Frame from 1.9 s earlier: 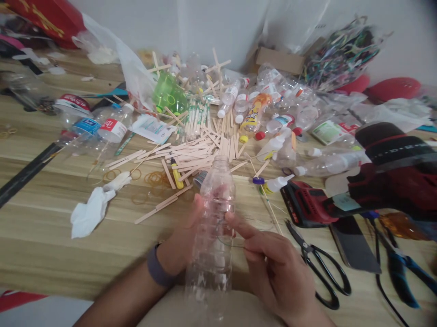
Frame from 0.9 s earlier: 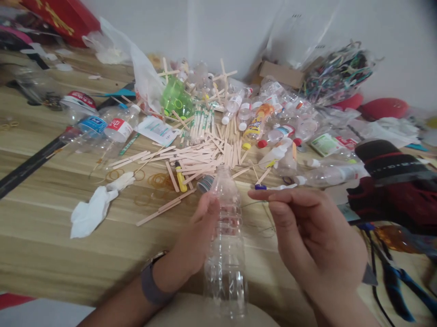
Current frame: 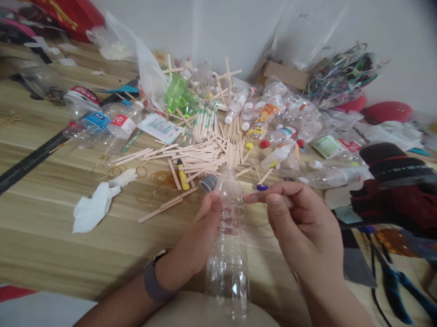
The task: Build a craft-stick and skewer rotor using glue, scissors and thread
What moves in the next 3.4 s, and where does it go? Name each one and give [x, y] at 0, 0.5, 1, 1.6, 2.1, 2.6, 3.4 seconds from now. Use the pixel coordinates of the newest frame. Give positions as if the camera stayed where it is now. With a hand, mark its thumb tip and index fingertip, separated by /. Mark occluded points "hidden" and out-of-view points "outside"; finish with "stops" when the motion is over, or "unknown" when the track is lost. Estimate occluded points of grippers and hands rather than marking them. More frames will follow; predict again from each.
clear plastic bottle without cap or label: [227, 245] [227, 241] [229, 241] [227, 240] [224, 237] stops
thin dark thread: [251, 207] [246, 199] hidden hidden hidden hidden hidden
left hand: [219, 193]/[231, 197] [217, 192]/[228, 194] [223, 194]/[226, 189] [230, 199]/[226, 187] [231, 201]/[227, 192] [235, 205]/[226, 191] [232, 202]/[225, 193]
right hand: [266, 193]/[264, 199] [260, 193]/[257, 198] [239, 215]/[231, 211] [234, 204]/[243, 195] [241, 221]/[241, 221] [240, 222]/[238, 229] [243, 226]/[241, 223]

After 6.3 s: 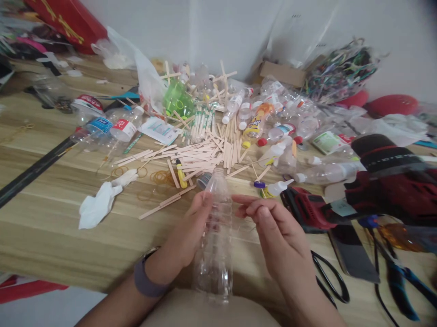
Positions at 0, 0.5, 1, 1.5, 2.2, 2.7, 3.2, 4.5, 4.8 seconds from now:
clear plastic bottle without cap or label: [215, 238] [210, 239] [201, 241] [199, 247] [197, 249] [170, 250] [163, 264] [166, 307] [170, 299]
thin dark thread: [240, 220] [235, 225] [231, 230] hidden hidden hidden hidden hidden hidden
left hand: [212, 190]/[220, 194] [215, 191]/[223, 199] [219, 193]/[220, 201] [221, 197]/[222, 201] [232, 209]/[234, 208] [208, 220]/[222, 208] [191, 282]/[213, 250] outside/[224, 298] outside/[222, 287]
right hand: [257, 207]/[246, 215] [238, 212]/[228, 218] [236, 215]/[230, 225] [225, 219]/[230, 240] [213, 220]/[226, 235] [238, 230]/[237, 227] [240, 263]/[220, 251] [267, 291]/[244, 303] [261, 280]/[253, 288]

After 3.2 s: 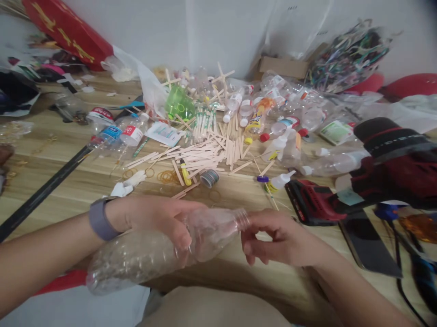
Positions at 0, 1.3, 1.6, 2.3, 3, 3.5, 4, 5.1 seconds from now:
clear plastic bottle without cap or label: [167, 247] [169, 279] [173, 275] [173, 250] [135, 217] [168, 228] [194, 237] [195, 230]
thin dark thread: hidden hidden hidden hidden [237, 216] [257, 225] [236, 243] [250, 234]
left hand: [191, 261]/[214, 238] [169, 326]/[223, 278] [184, 304]/[222, 269] [190, 224]/[222, 210] [152, 206]/[172, 177] unknown
right hand: [240, 250]/[222, 240] [262, 271]/[243, 284] [257, 261]/[253, 272] [220, 248]/[213, 225] [255, 207]/[257, 219] [265, 223]/[267, 235] [226, 222]/[227, 233] [279, 196]/[277, 203]

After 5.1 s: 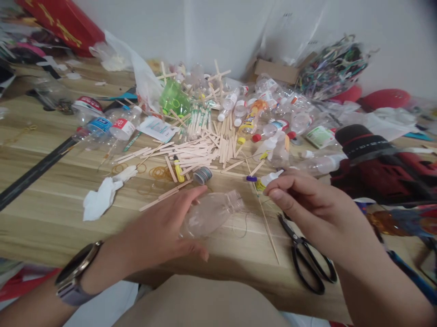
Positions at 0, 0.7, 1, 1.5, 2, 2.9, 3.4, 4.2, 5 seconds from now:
clear plastic bottle without cap or label: [188, 224] [189, 218] [188, 211] [190, 206] [198, 210] [223, 201] [222, 198] [214, 220] [201, 228]
left hand: [209, 257]/[206, 188] [216, 243]/[211, 186] [210, 231]/[206, 179] [209, 227]/[206, 180] [208, 221]/[217, 192] [197, 238]/[199, 174] [192, 235]/[200, 187] [237, 226]/[246, 198] [227, 233]/[246, 208]
right hand: [269, 192]/[267, 198] [245, 236]/[224, 218] [266, 188]/[253, 176] [256, 201]/[249, 202] [239, 231]/[220, 226] [256, 217]/[249, 219] [270, 202]/[263, 201] [263, 209]/[266, 221] [260, 233]/[236, 221]

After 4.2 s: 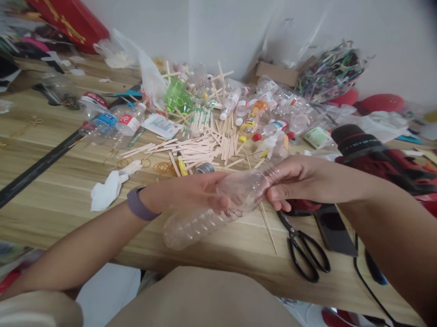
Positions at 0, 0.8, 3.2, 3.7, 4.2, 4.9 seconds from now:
clear plastic bottle without cap or label: [220, 207] [208, 213] [175, 204] [173, 203] [166, 201] [168, 191]
long bamboo skewer: hidden hidden hidden hidden [251, 133] [300, 189]
left hand: [243, 210]/[248, 190] [234, 215]/[249, 198] [204, 179]/[212, 171] [202, 179]/[211, 172] [194, 164]/[206, 165] [187, 154]/[199, 153]
right hand: [265, 197]/[268, 207] [262, 218]/[240, 208] [220, 119]/[225, 115] unknown

